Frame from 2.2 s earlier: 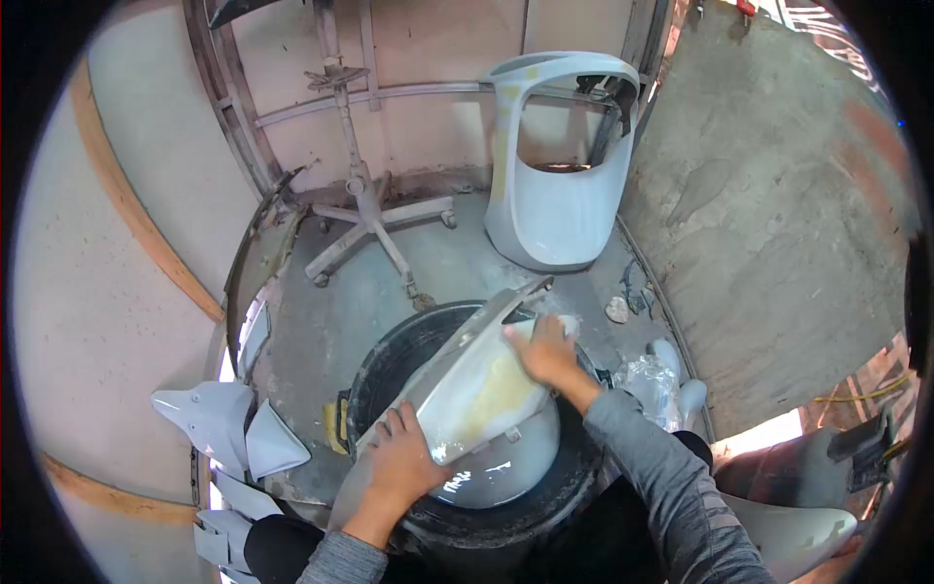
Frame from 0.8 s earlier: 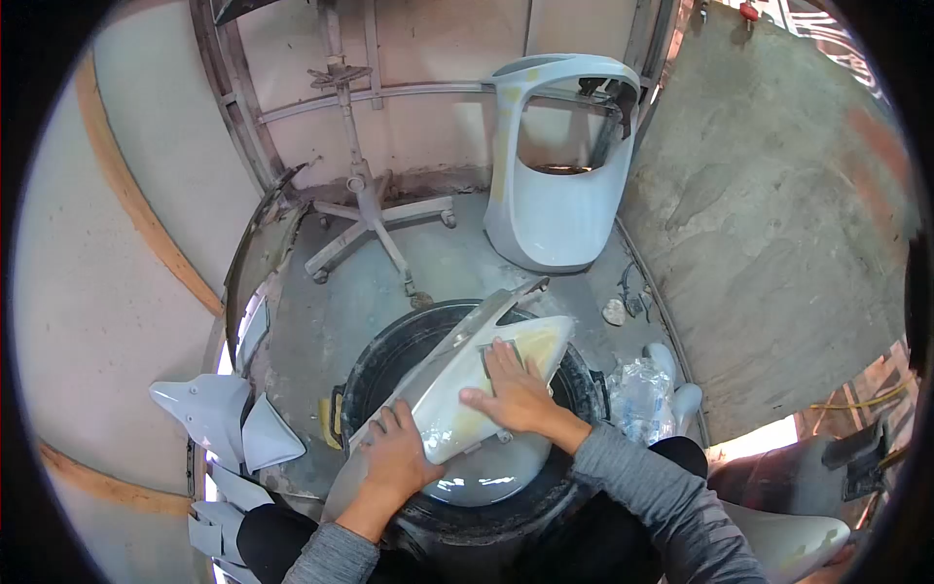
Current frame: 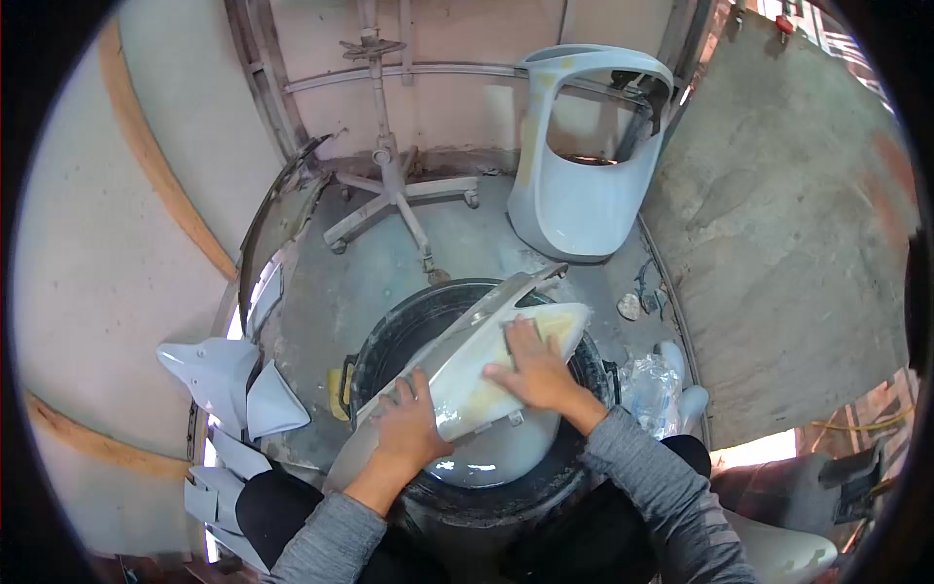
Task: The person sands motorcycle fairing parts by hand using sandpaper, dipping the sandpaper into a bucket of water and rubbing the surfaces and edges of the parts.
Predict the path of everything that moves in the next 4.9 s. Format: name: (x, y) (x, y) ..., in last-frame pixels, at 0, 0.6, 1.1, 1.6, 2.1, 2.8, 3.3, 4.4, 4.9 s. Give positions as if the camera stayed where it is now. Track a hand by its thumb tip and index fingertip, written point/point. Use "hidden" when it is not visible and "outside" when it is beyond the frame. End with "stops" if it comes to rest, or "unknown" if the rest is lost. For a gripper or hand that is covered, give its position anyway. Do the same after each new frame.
long white fairing panel with yellow putty patch: (464, 375) (455, 380) (445, 388) (456, 378) (461, 372) (470, 370) (473, 367) (472, 380) (475, 375)
small dark sandpaper piece: (520, 336) (534, 329) (551, 321) (557, 318) (550, 322) hidden hidden (565, 325) (557, 327)
left hand: (452, 451)/(415, 370) (470, 427)/(442, 354) (496, 415)/(466, 350) (496, 425)/(462, 346) (501, 428)/(468, 343) (505, 430)/(474, 347) (504, 428)/(473, 347) (497, 439)/(466, 349) unknown
right hand: (485, 370)/(515, 326) (508, 346)/(535, 315) (523, 328)/(552, 305) (525, 329)/(558, 303) (515, 340)/(548, 309) (495, 364)/(529, 325) (516, 331)/(553, 312) (522, 333)/(559, 310) (518, 345)/(551, 312)

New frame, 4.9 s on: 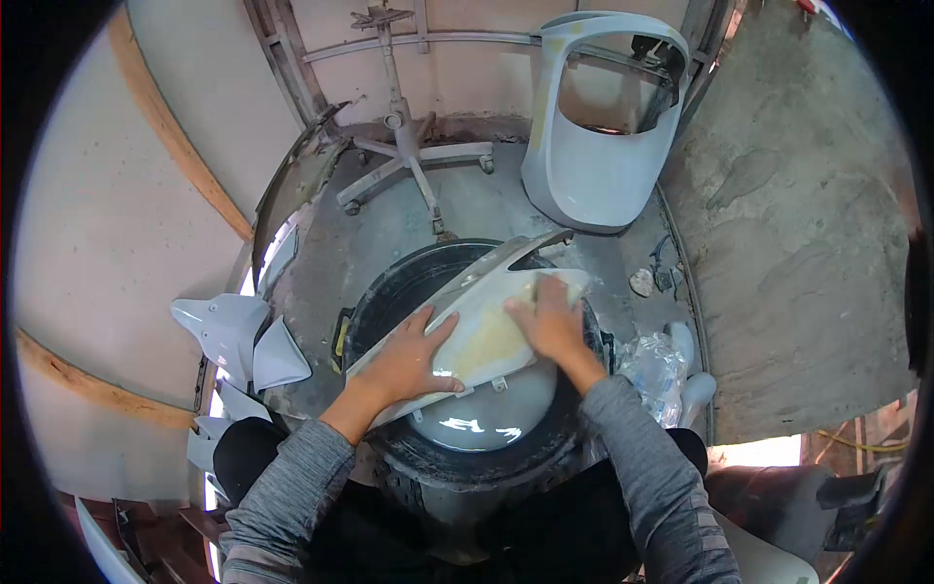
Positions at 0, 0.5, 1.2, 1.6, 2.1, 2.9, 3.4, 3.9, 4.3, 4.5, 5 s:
long white fairing panel with yellow putty patch: (457, 333) (461, 329) (458, 327) (459, 330) (446, 327) (402, 330) (399, 323) (364, 304) (382, 288) (383, 305) (397, 326)
small dark sandpaper piece: (549, 291) (532, 294) (506, 298) (557, 284) (537, 288) (488, 305) (508, 313) (531, 389) (523, 373) (520, 365) (497, 302)
right hand: (505, 306)/(545, 275) (491, 308)/(526, 277) (468, 327)/(503, 291) (507, 291)/(542, 276) (512, 300)/(537, 272) (486, 327)/(492, 296) (498, 325)/(510, 316) (529, 384)/(532, 373) (529, 382)/(530, 374) (520, 360)/(517, 349) (499, 304)/(493, 293)

